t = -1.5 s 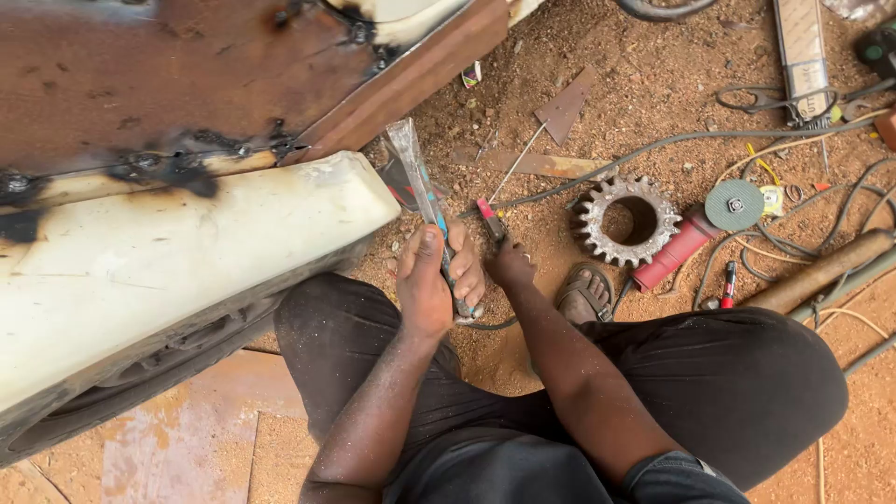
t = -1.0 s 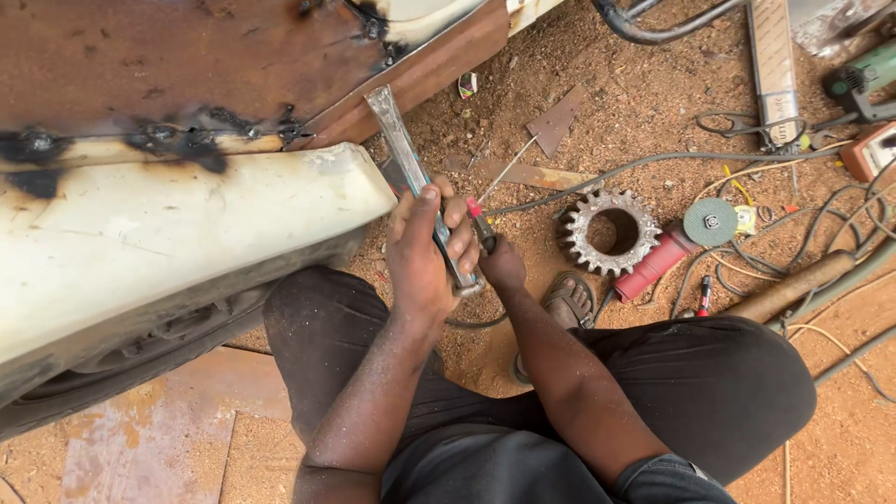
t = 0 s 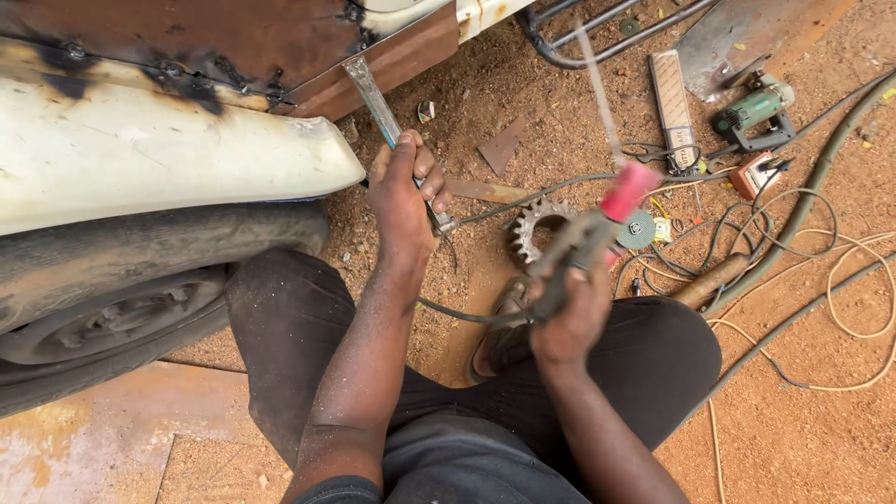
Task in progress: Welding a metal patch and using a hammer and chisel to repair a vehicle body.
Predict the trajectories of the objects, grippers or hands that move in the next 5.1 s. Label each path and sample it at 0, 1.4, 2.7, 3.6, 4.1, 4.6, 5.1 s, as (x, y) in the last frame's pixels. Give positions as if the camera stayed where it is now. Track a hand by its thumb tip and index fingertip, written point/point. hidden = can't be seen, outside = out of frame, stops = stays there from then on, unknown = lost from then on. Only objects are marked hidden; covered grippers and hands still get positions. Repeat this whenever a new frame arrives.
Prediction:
steel chisel with blue label: (398, 144) (426, 140) stops
red-tipped welding electrode holder with rod: (588, 241) (655, 219) (660, 226) (648, 219) (662, 226) (645, 217) (645, 240)
left hand: (404, 138)/(416, 144) (434, 128)/(444, 137) (431, 129)/(445, 133) (434, 127)/(447, 133) stops
right hand: (576, 271)/(570, 246) (631, 292)/(681, 190) (634, 289)/(686, 193) (622, 287)/(665, 188) (628, 285)/(687, 191) (624, 288)/(668, 191) (615, 291)/(664, 195)

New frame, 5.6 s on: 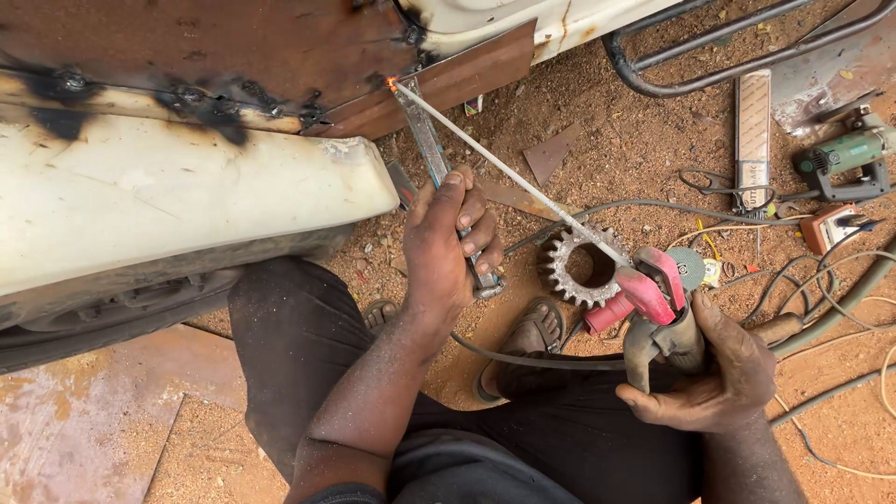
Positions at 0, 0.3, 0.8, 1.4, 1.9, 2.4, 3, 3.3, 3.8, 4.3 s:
steel chisel with blue label: (448, 188) (448, 189) (448, 189) (441, 190) (427, 193) (439, 242) (454, 218) (516, 156) (512, 141) (488, 184)
red-tipped welding electrode holder with rod: (665, 322) (665, 322) (702, 356) (849, 341) (548, 244) (501, 208) (487, 231) stops
left hand: (455, 175)/(469, 188) (455, 177)/(467, 191) (455, 177)/(469, 190) (451, 180)/(463, 193) (433, 182)/(447, 192) (450, 245)/(453, 250) (431, 219)/(441, 204) (450, 102)/(443, 93) (434, 72)/(426, 55) (475, 189)/(439, 131)
right hand: (623, 389)/(701, 304) (624, 390)/(707, 306) (644, 403)/(741, 330) (793, 422)/(868, 324) (561, 288)/(572, 224) (507, 232)/(503, 195) (461, 215)/(450, 218) (505, 177)/(525, 144) (509, 178)/(524, 131) (497, 228)/(506, 171)

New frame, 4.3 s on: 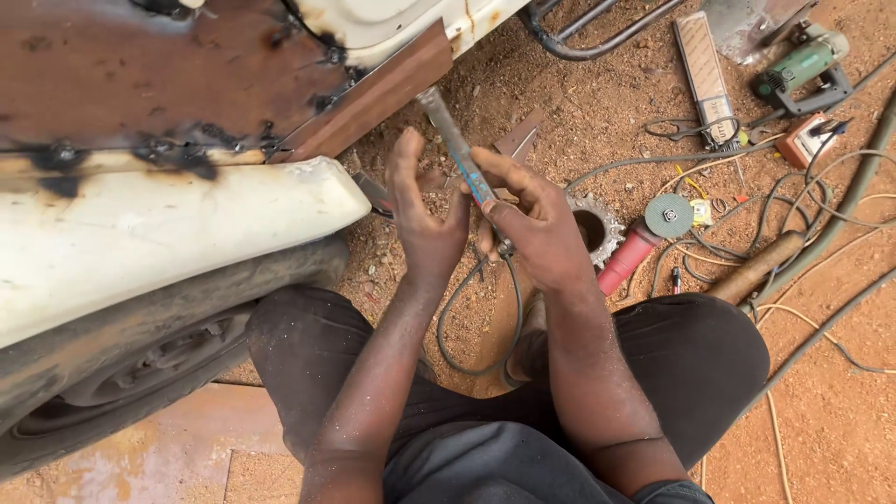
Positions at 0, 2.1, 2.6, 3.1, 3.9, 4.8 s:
steel chisel with blue label: (466, 168) (466, 289) (453, 266) (417, 169) (411, 176) (425, 165)
wooden-handled sledge hammer: (756, 269) hidden hidden outside (543, 322) (554, 311)
left hand: (458, 179)/(411, 137) (476, 302)/(480, 283) (511, 311)/(510, 300) (490, 191)/(466, 206) (488, 210)/(474, 216) (508, 183)/(480, 200)
right hand: (484, 203)/(479, 153) (675, 331)/(670, 316) (721, 316)/(706, 311) outside/(891, 343) (517, 343)/(505, 301) (533, 331)/(509, 302)

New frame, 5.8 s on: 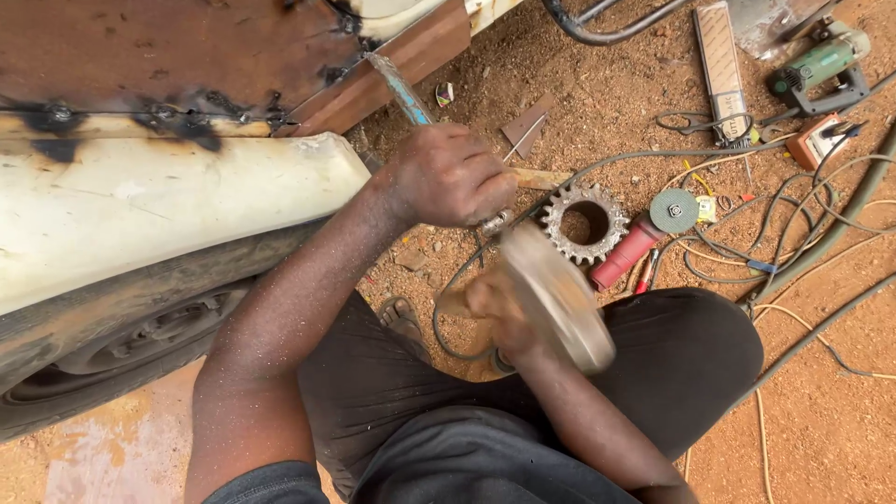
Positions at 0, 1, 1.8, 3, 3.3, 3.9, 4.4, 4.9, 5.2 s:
steel chisel with blue label: (434, 140) (443, 132) (510, 89) (506, 84) (506, 85) (499, 83) (488, 87) (477, 95) (474, 102)
wooden-handled sledge hammer: (539, 298) (525, 287) (639, 284) (641, 205) (678, 233) (711, 351) (713, 353) (686, 337) (659, 239)
left hand: (508, 175)/(485, 184) (519, 166)/(494, 174) (600, 100)/(559, 120) (599, 74)/(561, 96) (595, 70)/(568, 91) (581, 48)/(552, 64) (567, 56)/(538, 86) (543, 69)/(527, 94) (552, 80)/(520, 109)
right hand: (529, 321)/(494, 302) (509, 304)/(483, 290) (624, 326)/(582, 273) (613, 223)/(601, 220) (654, 265)/(633, 237) (737, 368)/(716, 290) (704, 324)/(676, 265) (655, 328)/(629, 272) (620, 250)/(611, 233)

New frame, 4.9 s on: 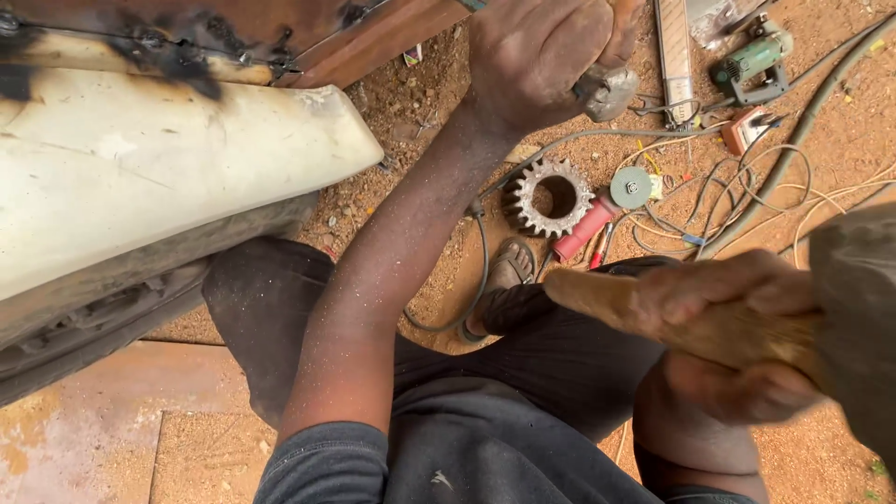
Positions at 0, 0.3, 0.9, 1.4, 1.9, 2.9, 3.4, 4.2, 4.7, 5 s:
steel chisel with blue label: (532, 42) (522, 51) (514, 57) (487, 67) (475, 79) (444, 90) (467, 89) outside outside outside
wooden-handled sledge hammer: (784, 329) (717, 222) (749, 294) (763, 326) (668, 292) (600, 291) (502, 216) (707, 247) (755, 135) (753, 120)
left hand: (621, 20)/(589, 48) (619, 35)/(572, 66) (613, 34)/(562, 75) (579, 37)/(539, 76) (558, 45)/(518, 90) (519, 70)/(478, 117) (527, 69)/(477, 110) outside/(610, 31) outside outside
right hand: (752, 320)/(710, 257) (679, 232)/(655, 213) (695, 308)/(680, 254) (678, 306)/(655, 259) (576, 262)/(562, 247) (529, 290)/(539, 238) (487, 264)/(494, 227) (697, 302)/(669, 257) (720, 165)/(700, 142) (728, 161)/(695, 147)

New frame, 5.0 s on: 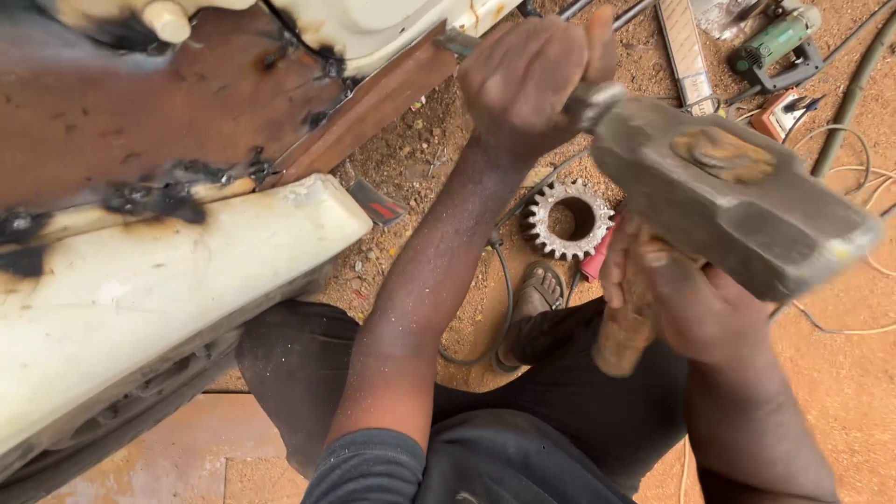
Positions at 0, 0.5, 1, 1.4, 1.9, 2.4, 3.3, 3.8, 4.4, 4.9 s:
steel chisel with blue label: (524, 76) (528, 99) (523, 94) (507, 112) (488, 150) (469, 169) (415, 219) (399, 220) (408, 218) (412, 227)
wooden-handled sledge hammer: (700, 217) (767, 267) (739, 258) (709, 295) (630, 289) (565, 252) (466, 191) (472, 185) (491, 128) (484, 128)
left hand: (595, 26)/(566, 76) (613, 63)/(576, 107) (621, 61)/(583, 84) (589, 78)/(561, 114) (569, 133)/(536, 163) (542, 198)/(502, 201) (488, 245)/(434, 259) (490, 252)/(424, 258) (491, 245)/(427, 260) (496, 247)/(435, 263)
right hand: (678, 262)/(652, 239) (757, 304)/(725, 257) (708, 281)/(672, 248) (651, 316)/(624, 258) (597, 311)/(575, 286) (558, 251)/(535, 240) (432, 171)/(430, 167) (431, 182)/(434, 168) (470, 141)/(450, 150) (462, 143)/(457, 146)

